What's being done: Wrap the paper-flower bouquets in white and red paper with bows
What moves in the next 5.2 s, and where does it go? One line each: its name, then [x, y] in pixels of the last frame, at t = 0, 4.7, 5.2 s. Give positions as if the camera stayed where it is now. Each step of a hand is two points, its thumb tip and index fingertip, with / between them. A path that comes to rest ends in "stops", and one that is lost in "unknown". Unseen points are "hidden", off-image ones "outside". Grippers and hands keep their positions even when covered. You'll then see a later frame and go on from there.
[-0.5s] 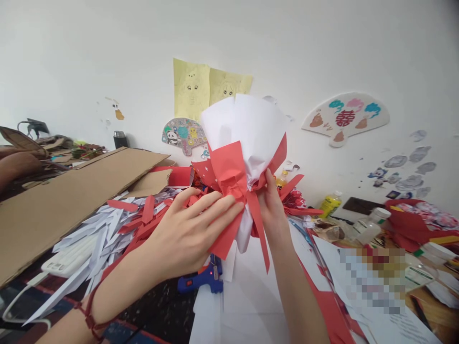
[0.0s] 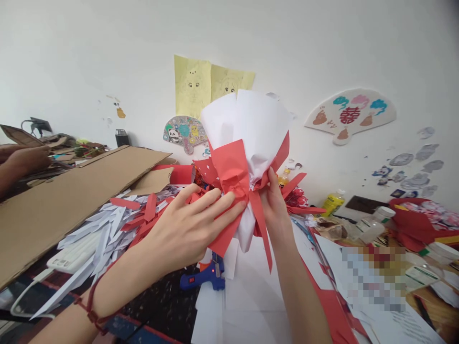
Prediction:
white and red paper bouquet: [247, 156] [281, 148] [282, 148]
left hand: [209, 222]/[244, 205] [231, 194]/[266, 188] [231, 194]/[266, 188]

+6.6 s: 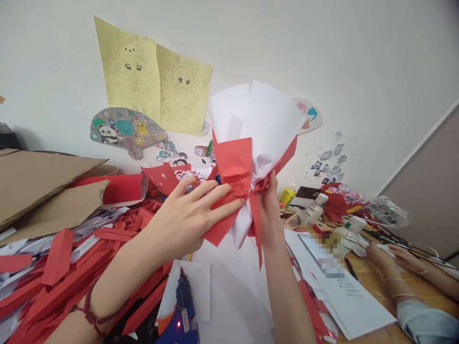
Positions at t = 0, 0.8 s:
right hand: [268, 166]/[250, 157] [265, 168]/[244, 167]

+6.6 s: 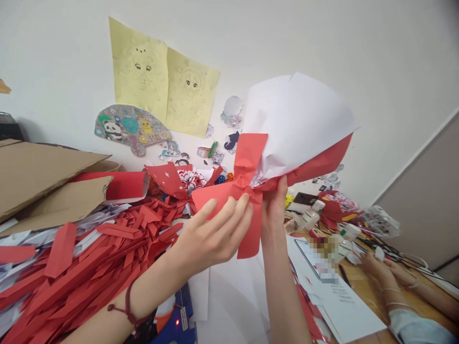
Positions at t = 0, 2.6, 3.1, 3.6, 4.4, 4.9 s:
white and red paper bouquet: [280, 153] [252, 160] [220, 169] [214, 168] [217, 168] [239, 164]
blue hot glue gun: [179, 313] [140, 337] [152, 319] [170, 295] [170, 300] outside
left hand: [238, 226]/[251, 208] outside/[150, 332] unknown
right hand: [285, 173]/[268, 164] [257, 183]/[265, 176] [239, 179]/[220, 178] [236, 179]/[219, 174] [236, 179]/[219, 174] unknown

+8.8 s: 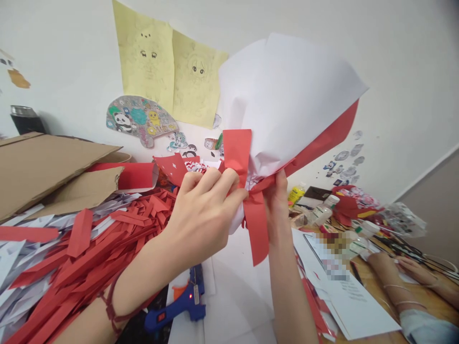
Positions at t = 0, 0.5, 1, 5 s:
white and red paper bouquet: [276, 134] [267, 137] [270, 140] [260, 146]
left hand: [222, 199]/[239, 197] [220, 200]/[236, 198] [223, 196]/[234, 197] [228, 190]/[235, 190]

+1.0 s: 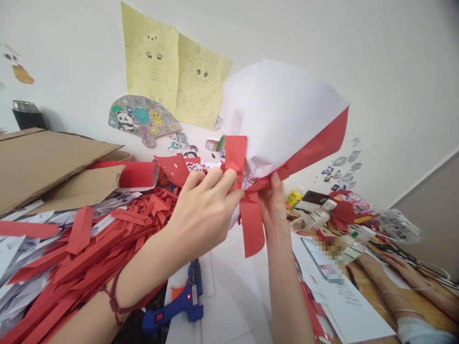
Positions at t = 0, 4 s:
white and red paper bouquet: [273, 143] [263, 149]
right hand: [273, 169]/[269, 157] [277, 171]/[260, 165]

